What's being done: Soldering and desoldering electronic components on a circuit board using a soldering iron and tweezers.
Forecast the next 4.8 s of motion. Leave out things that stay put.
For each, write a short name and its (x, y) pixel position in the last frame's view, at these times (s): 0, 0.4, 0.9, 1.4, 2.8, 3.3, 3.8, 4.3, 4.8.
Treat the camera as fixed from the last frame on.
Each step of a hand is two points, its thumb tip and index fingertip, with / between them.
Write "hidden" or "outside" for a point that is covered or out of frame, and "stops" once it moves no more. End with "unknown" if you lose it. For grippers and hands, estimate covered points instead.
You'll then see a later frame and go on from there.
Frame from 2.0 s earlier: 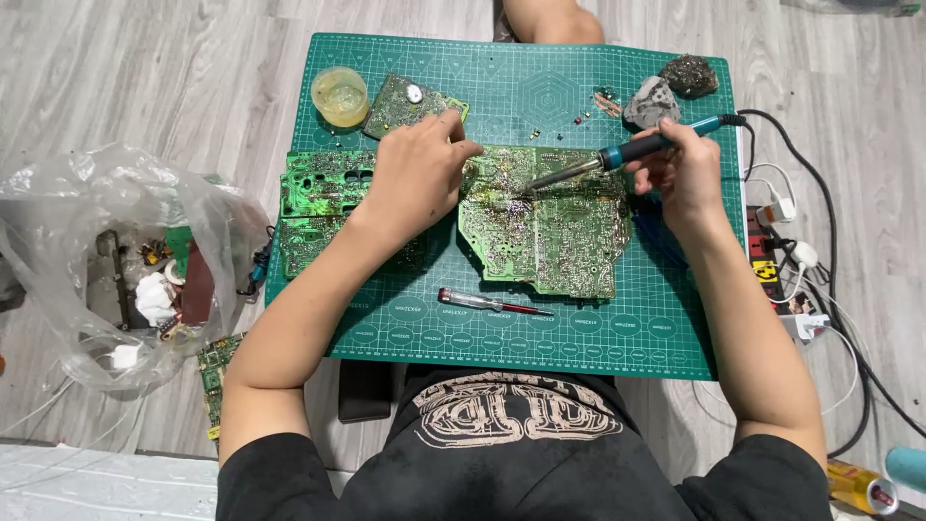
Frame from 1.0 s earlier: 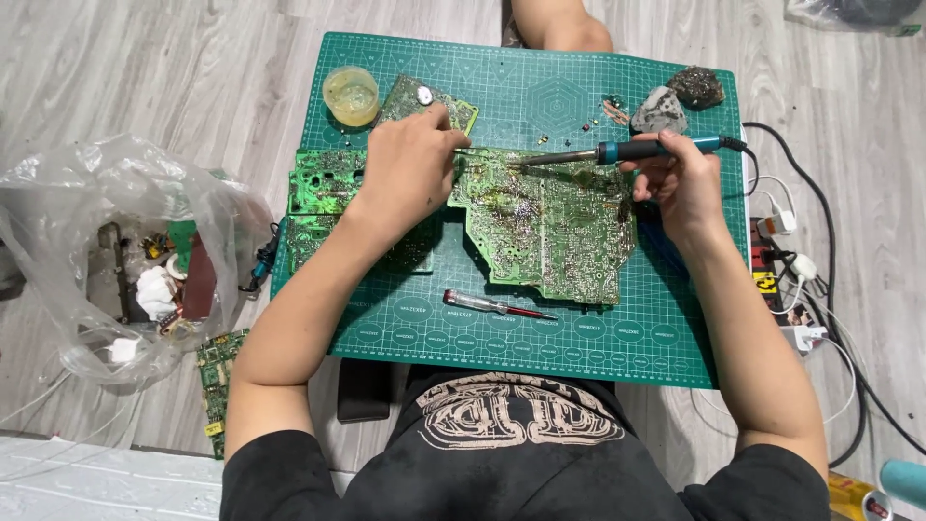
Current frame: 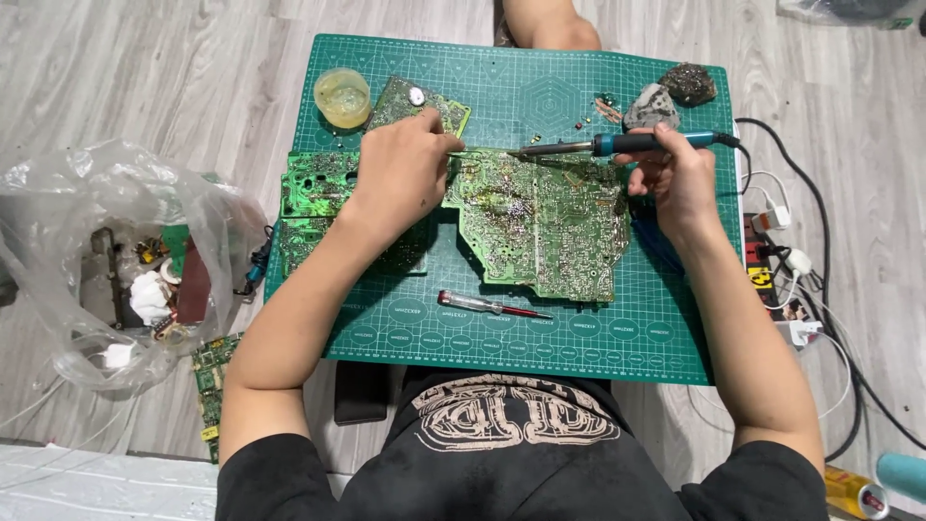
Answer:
teal and black soldering iron: (618, 143) (618, 143) (630, 143) (640, 159) (585, 170) stops
curved dark tweezers: (470, 149) (469, 151) (462, 156) (461, 134) (448, 141) (446, 143) (451, 150) stops
left hand: (439, 153)/(454, 157) (441, 155)/(455, 157) (440, 157)/(456, 158) (430, 150)/(457, 117) (433, 130)/(429, 130) (428, 132)/(424, 133) (435, 142)/(433, 138) (435, 151)/(433, 144) (435, 153)/(435, 142)
right hand: (663, 125)/(634, 131) (663, 123)/(635, 130) (675, 118)/(647, 129) (652, 126)/(661, 153) (610, 158)/(589, 158) stops

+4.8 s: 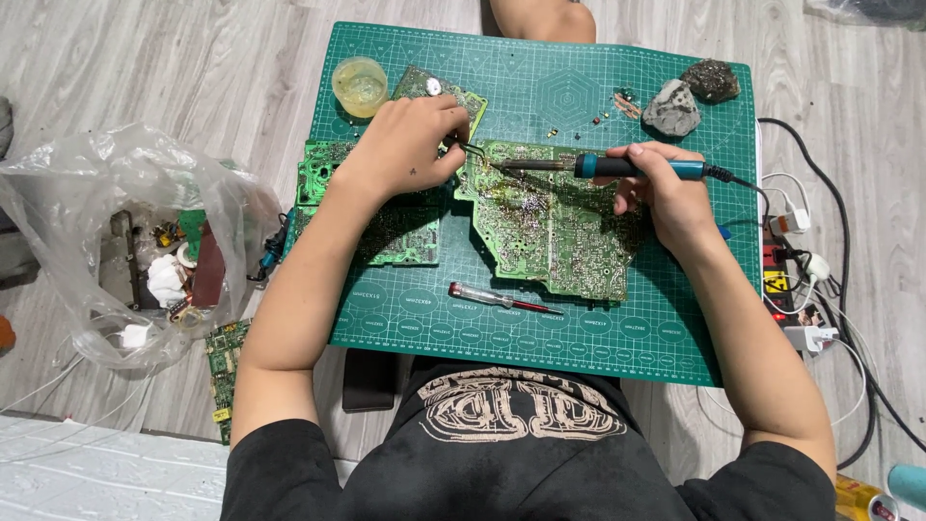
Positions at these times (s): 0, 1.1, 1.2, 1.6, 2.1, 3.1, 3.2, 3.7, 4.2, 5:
right hand: (633, 151)/(609, 156) (633, 154)/(612, 160) (632, 154)/(611, 160) (635, 153)/(615, 158) (634, 154)/(614, 159) (638, 152)/(620, 157) (640, 153)/(621, 158) (652, 145)/(630, 149) (654, 144)/(631, 149) (637, 154)/(619, 159)

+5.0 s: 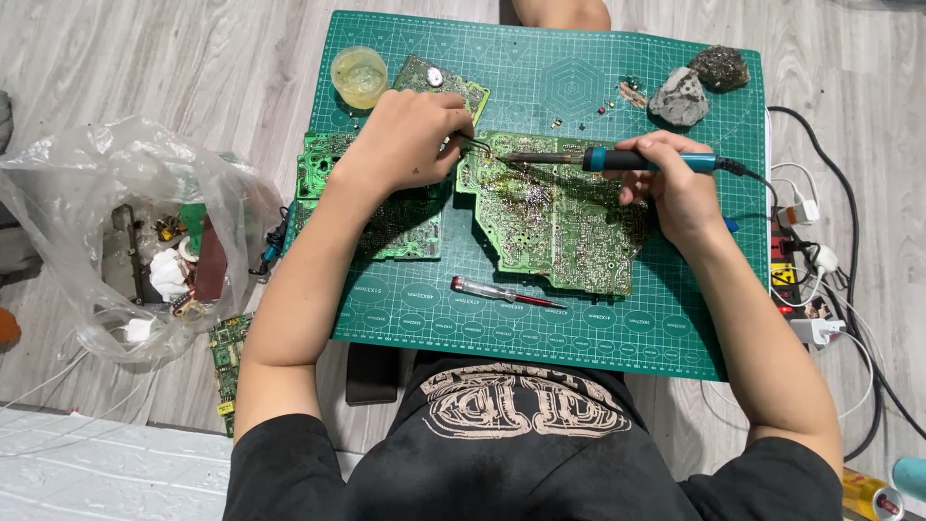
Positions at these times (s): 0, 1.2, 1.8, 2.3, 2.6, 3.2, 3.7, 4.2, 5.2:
curved dark tweezers: (470, 140) (472, 120) (470, 132) (467, 140) (468, 140) stops
left hand: (450, 141)/(456, 133) (461, 120)/(461, 106) (455, 134)/(453, 121) (449, 140)/(453, 132) (451, 142)/(457, 134) (450, 142)/(454, 135) stops

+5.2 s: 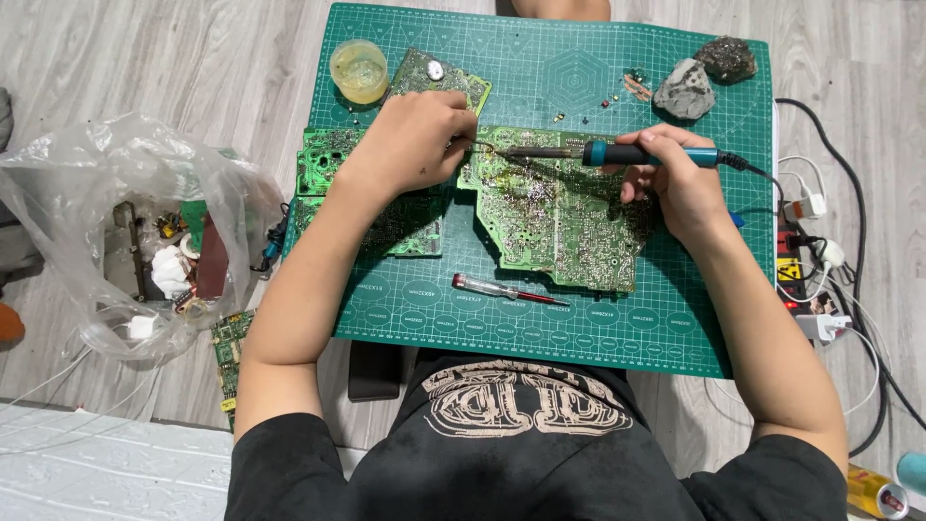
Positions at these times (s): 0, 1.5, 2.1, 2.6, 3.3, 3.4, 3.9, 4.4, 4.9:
teal and black soldering iron: (612, 153) (660, 149) (661, 148) (666, 151) (698, 136) (701, 132) (697, 133) (700, 132) (683, 134)
curved dark tweezers: (473, 140) (472, 144) (470, 139) (480, 112) (601, 287) (607, 291) (617, 298) (486, 76) (408, 61)
left hand: (455, 140)/(455, 138) (455, 141)/(455, 137) (455, 139)/(455, 132) (466, 114)/(464, 105) (612, 314)/(636, 192) (613, 305)/(647, 205) (625, 347)/(658, 205) (533, 164)/(473, 21) (394, 63)/(398, 57)
right hand: (645, 139)/(623, 145) (699, 117)/(681, 131) (702, 117)/(684, 131) (708, 115)/(690, 129) (744, 107)/(724, 117) (748, 102)/(730, 116) (744, 101)/(724, 113) (747, 101)/(727, 114) (728, 102)/(703, 115)

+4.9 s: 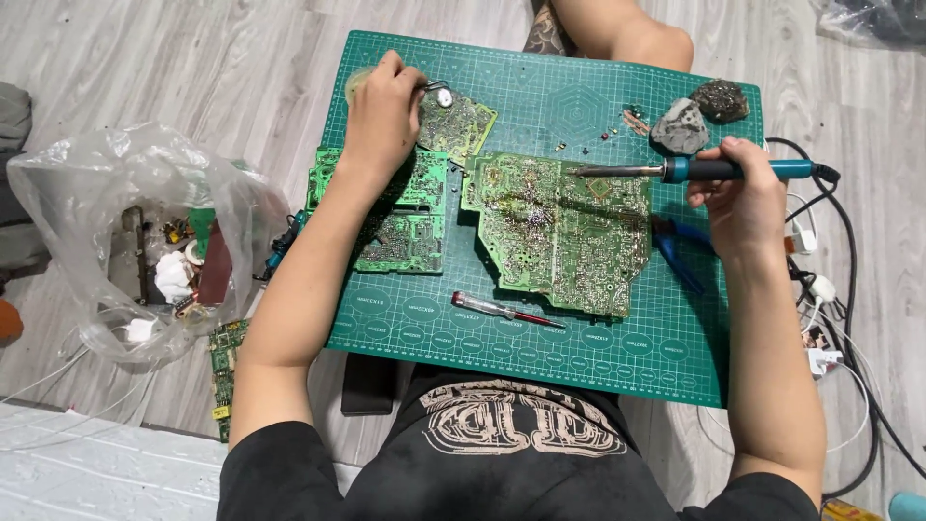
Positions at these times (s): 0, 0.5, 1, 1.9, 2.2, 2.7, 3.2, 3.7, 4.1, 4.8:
curved dark tweezers: (430, 87) (434, 94) (434, 93) (436, 90) (433, 84) (434, 87) (440, 96) (446, 106) (449, 108) (456, 105)
flat silvery solder lump: (444, 97) (444, 97) (444, 97) (444, 97) (444, 97) (444, 97) (461, 111) (468, 114) (470, 116) (476, 109)
left hand: (417, 89)/(421, 84) (414, 94)/(422, 89) (420, 93)/(423, 87) (422, 95)/(423, 93) (417, 83)/(417, 79) (419, 85)/(421, 84) (424, 97)/(426, 87) (438, 101)/(432, 93) (442, 100)/(434, 96) (443, 104)/(448, 102)

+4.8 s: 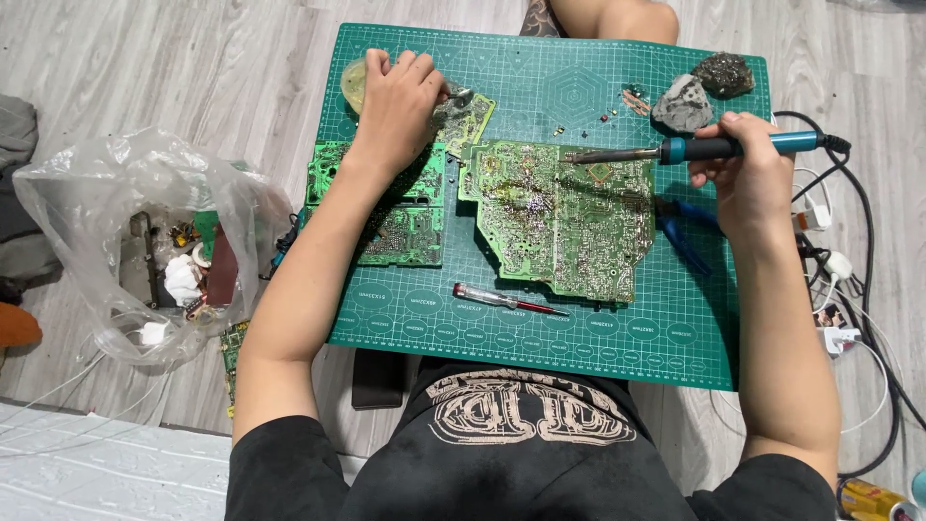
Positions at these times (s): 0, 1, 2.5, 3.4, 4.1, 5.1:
teal and black soldering iron: (689, 149) (696, 150) (667, 167) stops
curved dark tweezers: (444, 94) (539, 166) (540, 184) (540, 186) (543, 191) (509, 134)
flat silvery solder lump: (460, 97) (558, 174) (558, 180) (559, 183) (562, 189) (538, 127)
left hand: (431, 93)/(436, 92) (523, 163)/(532, 154) (526, 173)/(522, 173) (522, 168)/(522, 175) (529, 176)/(529, 178) (510, 142)/(517, 130)
right hand: (733, 116)/(710, 132) (741, 118)/(718, 132) (700, 130)/(682, 149) (700, 129)/(676, 149) (701, 129)/(682, 147) (695, 130)/(674, 150)

